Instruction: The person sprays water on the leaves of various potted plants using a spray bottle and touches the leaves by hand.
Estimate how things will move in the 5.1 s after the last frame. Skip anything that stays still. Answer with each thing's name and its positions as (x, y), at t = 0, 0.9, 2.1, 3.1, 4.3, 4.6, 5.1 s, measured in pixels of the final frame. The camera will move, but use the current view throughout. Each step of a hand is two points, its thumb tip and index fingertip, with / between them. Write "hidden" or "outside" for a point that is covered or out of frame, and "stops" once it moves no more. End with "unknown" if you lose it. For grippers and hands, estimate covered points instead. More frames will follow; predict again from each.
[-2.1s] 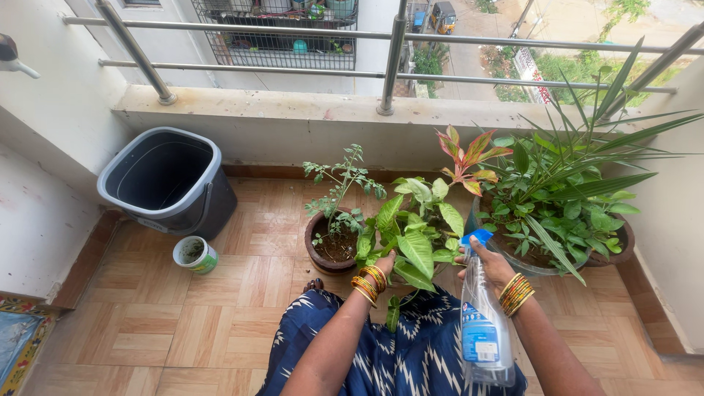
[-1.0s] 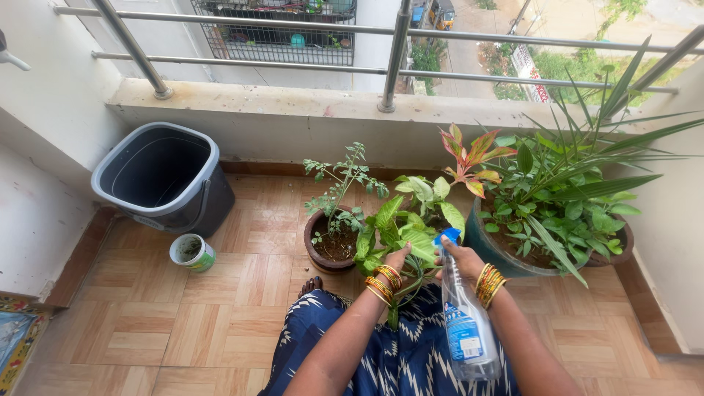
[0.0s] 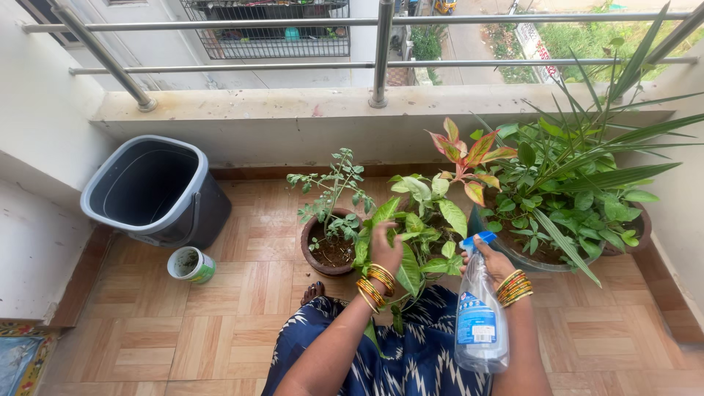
clear spray bottle with blue nozzle: (480, 308) (462, 313) (448, 297) (449, 294) (449, 297) (444, 296) (444, 294)
left hand: (401, 237)/(395, 228) (402, 250)/(403, 246) (412, 240)/(406, 221) (372, 239)/(382, 239) (417, 249)/(411, 248) (410, 248)/(403, 240) (423, 247)/(412, 232)
right hand: (476, 236)/(465, 255) (452, 239)/(445, 259) (445, 224)/(432, 239) (455, 225)/(443, 238) (434, 230)/(428, 246) (430, 230)/(425, 246) (431, 226)/(424, 240)

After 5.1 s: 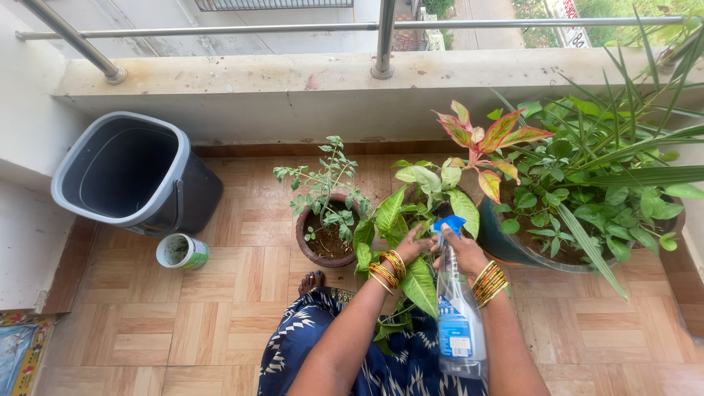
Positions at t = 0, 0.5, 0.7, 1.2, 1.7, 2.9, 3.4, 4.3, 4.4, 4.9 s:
clear spray bottle with blue nozzle: (458, 303) (455, 301) (453, 301) (457, 299) (452, 298) (441, 297) (445, 300) stops
left hand: (434, 242)/(422, 222) (422, 227)/(417, 217) (415, 222)/(431, 229) (429, 234)/(436, 232) (426, 236)/(431, 235) (402, 207)/(408, 218) (417, 229)/(412, 220) (391, 227)/(389, 224) (395, 226)/(391, 221) (404, 227)/(396, 222)
right hand: (446, 226)/(436, 240) (450, 223)/(438, 238) (453, 222)/(439, 237) (452, 223)/(445, 242) (443, 226)/(437, 238) (438, 216)/(421, 232) (439, 223)/(428, 240) stops

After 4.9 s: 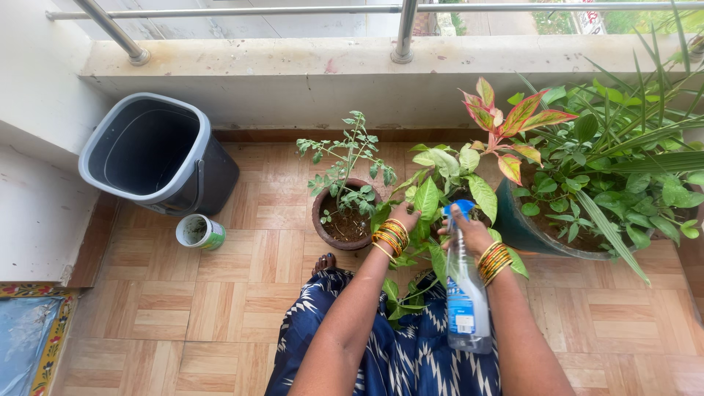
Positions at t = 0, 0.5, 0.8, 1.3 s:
clear spray bottle with blue nozzle: (465, 284) (473, 282) (481, 285) (488, 283)
left hand: (420, 212)/(412, 208) (421, 201)/(415, 183) (437, 211)/(435, 207) (447, 223)/(447, 228)
right hand: (456, 207)/(446, 226) (475, 204)/(464, 225) (478, 207)/(467, 226) (499, 205)/(489, 224)

